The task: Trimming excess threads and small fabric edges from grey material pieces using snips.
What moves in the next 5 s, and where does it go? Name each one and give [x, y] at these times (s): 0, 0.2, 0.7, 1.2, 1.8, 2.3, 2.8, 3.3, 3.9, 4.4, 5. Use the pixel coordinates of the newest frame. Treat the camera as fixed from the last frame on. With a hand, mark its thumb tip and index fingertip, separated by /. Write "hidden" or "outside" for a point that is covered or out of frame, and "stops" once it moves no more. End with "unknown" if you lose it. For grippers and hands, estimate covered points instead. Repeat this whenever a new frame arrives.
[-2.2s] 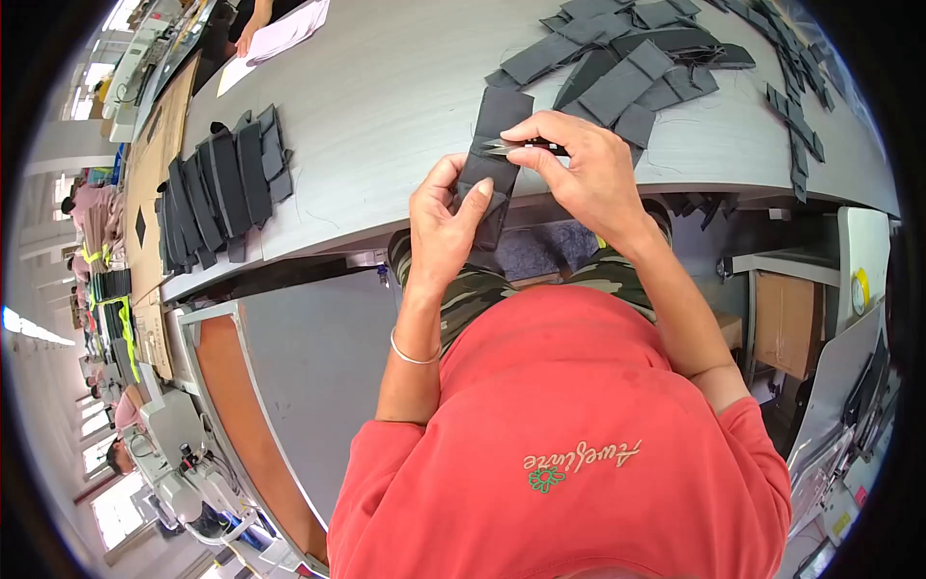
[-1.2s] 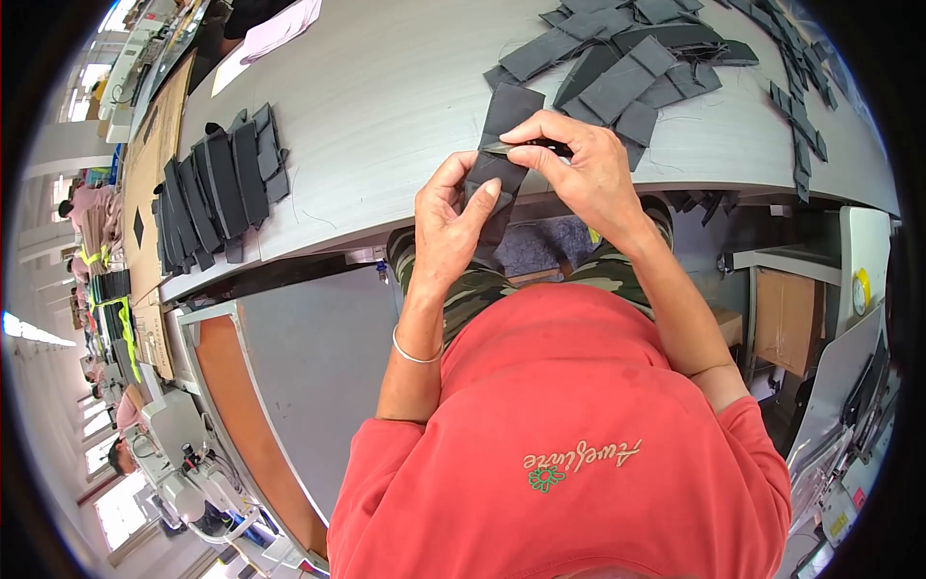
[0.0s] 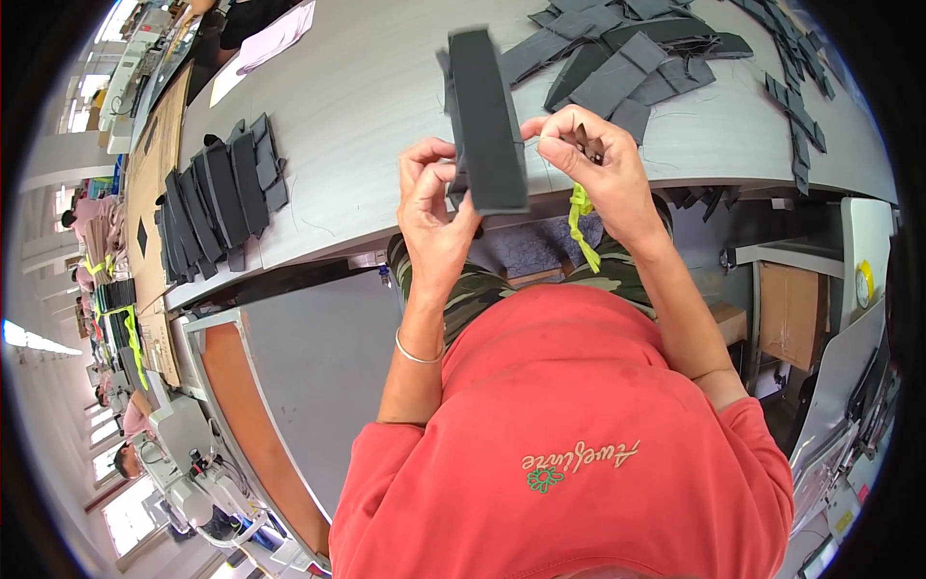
dark grey sewn fabric strap: [483, 123] [502, 128] [500, 151] [521, 159] [498, 183] [498, 172] [451, 147] [439, 156] [443, 157] [429, 164] [417, 152]
black thread snips with yellow ribbon: [586, 145] [579, 162] [561, 194] [544, 220] [542, 240] [547, 219] [572, 159] [553, 170] [546, 170] [501, 159] [496, 156]
left hand: [486, 192]/[477, 179] [490, 187]/[468, 147] [457, 164]/[474, 144] [489, 160]/[496, 152] [497, 174]/[489, 162] [488, 166]/[499, 172] [488, 183]/[474, 168] [491, 190]/[464, 175] [495, 196]/[468, 178] [483, 197]/[451, 174] [465, 180]/[439, 154]
right hand: [538, 147]/[543, 150] [532, 158]/[548, 161] [546, 195]/[554, 179] [544, 203]/[540, 192] [543, 220]/[529, 210] [540, 208]/[547, 201] [541, 165]/[547, 133] [544, 169]/[542, 162] [533, 167]/[539, 166] [504, 169]/[496, 157] [507, 159]/[498, 149]

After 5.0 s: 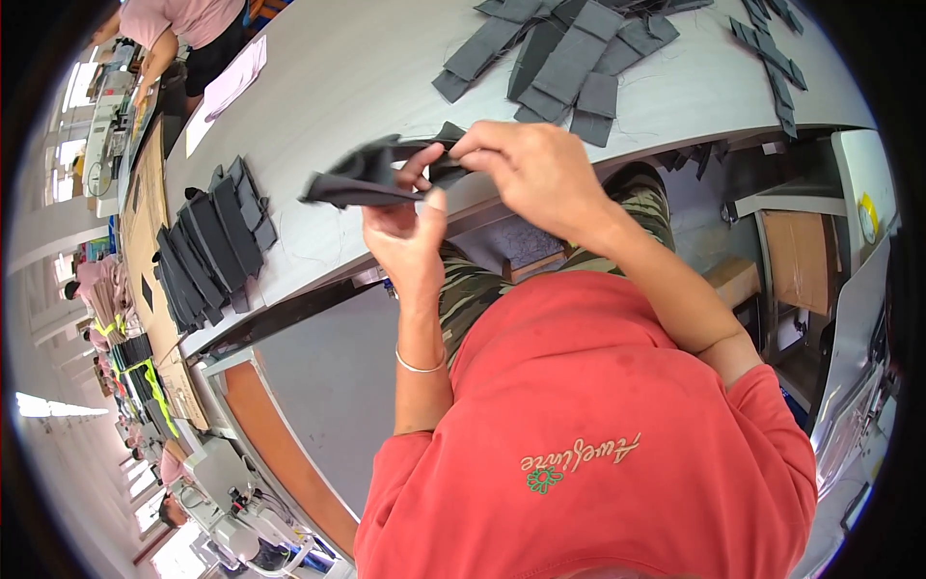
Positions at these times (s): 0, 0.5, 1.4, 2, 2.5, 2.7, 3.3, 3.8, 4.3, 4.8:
dark grey sewn fabric strap: [385, 171] [419, 168] [410, 163] [408, 165] [413, 166] [417, 167] [439, 165] [487, 169] [464, 209] [466, 213]
black thread snips with yellow ribbon: [466, 159] [519, 171] [530, 154] [532, 170] [532, 172] [533, 173] [537, 172] [542, 89] [538, 110] [511, 155]
left hand: [439, 189]/[407, 169] [397, 184]/[392, 166] [447, 181]/[412, 155] [447, 182]/[408, 157] [441, 191]/[404, 154] [445, 190]/[410, 156] [454, 180]/[393, 146] [498, 204]/[457, 143] [455, 178]/[453, 155] [442, 164]/[455, 159]
right hand: [476, 161]/[466, 152] [499, 188]/[457, 143] [516, 166]/[505, 145] [514, 178]/[513, 170] [510, 179]/[505, 173] [515, 181]/[509, 173] [504, 165]/[483, 146] [493, 111]/[494, 111] [509, 123]/[500, 97] [507, 166]/[495, 145]

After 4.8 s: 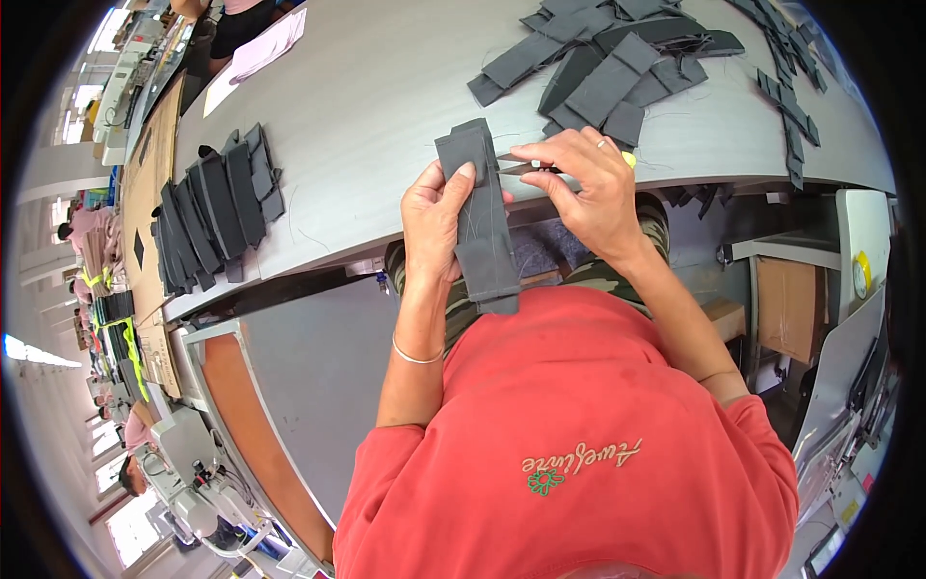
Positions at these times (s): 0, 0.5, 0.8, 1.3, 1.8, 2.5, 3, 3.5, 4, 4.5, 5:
dark grey sewn fabric strap: [482, 214] [486, 221] [488, 223] [494, 228] [499, 227] [497, 217] [492, 219] [490, 230] [495, 233] stops
left hand: [467, 164]/[479, 161] [470, 168]/[487, 164] [475, 171]/[488, 167] [489, 183]/[498, 173] [498, 186]/[493, 159] [489, 167]/[499, 170] [482, 168]/[488, 162] [492, 185]/[496, 180] [475, 172]/[473, 181] [491, 178]/[493, 184] [477, 172]/[486, 169]
right hand: [529, 175]/[522, 153] [535, 176]/[526, 158] [526, 179]/[521, 156] [535, 162]/[532, 148] [522, 158]/[518, 132] [525, 175]/[511, 162] [527, 163]/[519, 144] [527, 165]/[518, 158] stops

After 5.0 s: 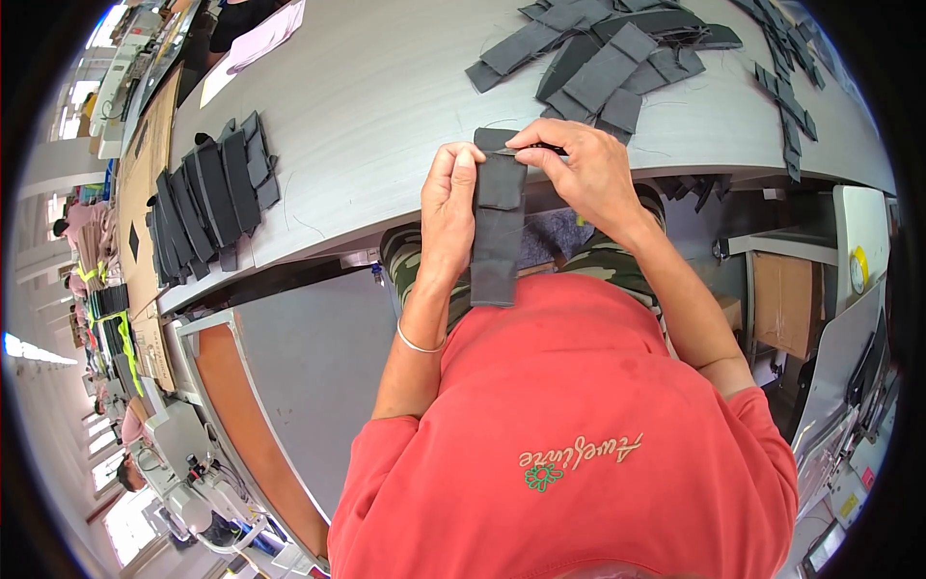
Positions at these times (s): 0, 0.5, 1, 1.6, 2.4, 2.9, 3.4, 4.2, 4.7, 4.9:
dark grey sewn fabric strap: [498, 217] [509, 222] [513, 223] [515, 224] [512, 226] [512, 230] [513, 232] [528, 235] [516, 217] [504, 177]
black thread snips with yellow ribbon: [532, 151] [534, 170] [544, 154] [542, 144] [541, 190] [523, 206] [524, 207] [551, 177] [555, 276] [557, 275]
left hand: [475, 156]/[483, 154] [468, 167]/[481, 152] [477, 177]/[492, 169] [482, 158]/[480, 198] [472, 164]/[467, 204] [474, 168]/[467, 208] [472, 170]/[467, 211] [523, 219]/[515, 195] [490, 211]/[492, 205] [467, 194]/[481, 166]
right hand: [525, 155]/[521, 148] [513, 177]/[504, 155] [512, 162]/[511, 153] [522, 155]/[521, 143] [533, 196]/[534, 180] [517, 213]/[515, 194] [518, 212]/[517, 194] [525, 193]/[526, 180] [529, 254]/[529, 256] [517, 255]/[529, 251]

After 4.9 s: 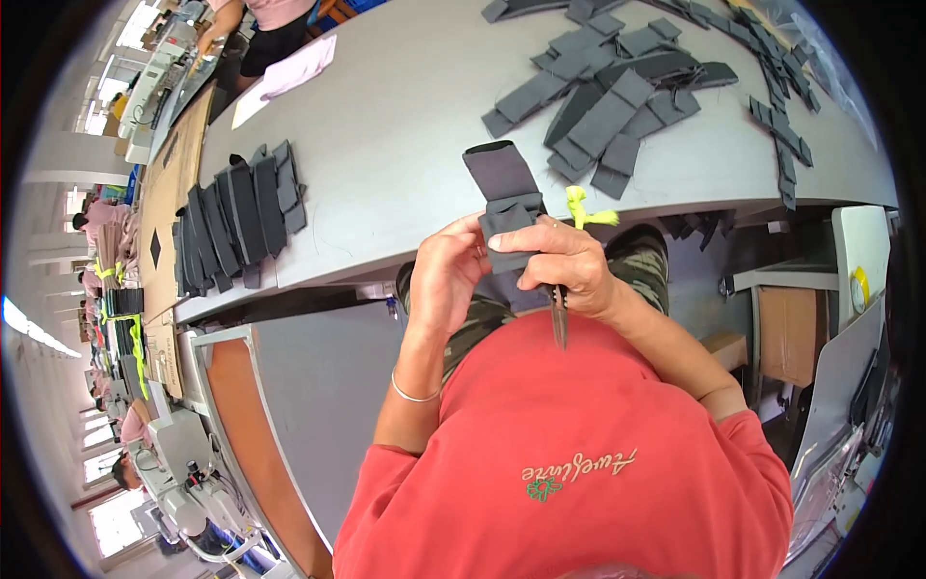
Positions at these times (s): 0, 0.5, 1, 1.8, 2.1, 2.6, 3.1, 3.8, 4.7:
dark grey sewn fabric strap: [511, 217] [463, 184] [454, 131] [473, 107] [479, 116] [499, 139] [500, 148] [501, 172] [499, 177]
black thread snips with yellow ribbon: [557, 307] [591, 227] [539, 199] [540, 163] [546, 153] [543, 90] [545, 72] [539, 77] [533, 189]
left hand: [477, 232]/[491, 207] [456, 199]/[459, 181] [470, 173]/[461, 147] [455, 106]/[445, 81] [477, 104]/[447, 71] [494, 109]/[470, 72] [506, 121]/[484, 76] [515, 145]/[505, 97] [476, 133]/[470, 119]
right hand: [521, 288]/[532, 285] [536, 228]/[523, 228] [527, 189]/[498, 166] [513, 162]/[513, 132] [516, 168]/[514, 147] [550, 103]/[539, 75] [556, 77]/[540, 60] [552, 77]/[536, 66] [550, 171]/[521, 159]

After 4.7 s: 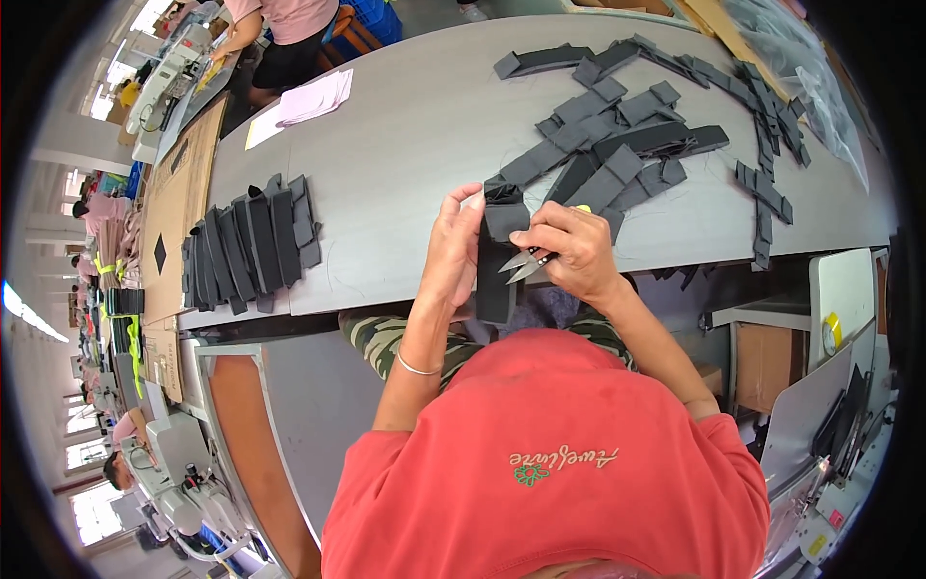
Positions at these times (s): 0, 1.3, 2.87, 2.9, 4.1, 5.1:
black thread snips with yellow ribbon: [528, 261] [523, 227] [550, 206] [542, 201] [542, 212] [532, 213]
left hand: [485, 206]/[479, 188] [507, 242]/[482, 181] [484, 248]/[479, 185] [486, 249]/[478, 182] [481, 203]/[488, 202] [466, 210]/[474, 226]
right hand: [544, 243]/[520, 236] [518, 224]/[513, 217] [532, 214]/[533, 200] [530, 211]/[531, 194] [509, 215]/[505, 208] [536, 216]/[531, 203]

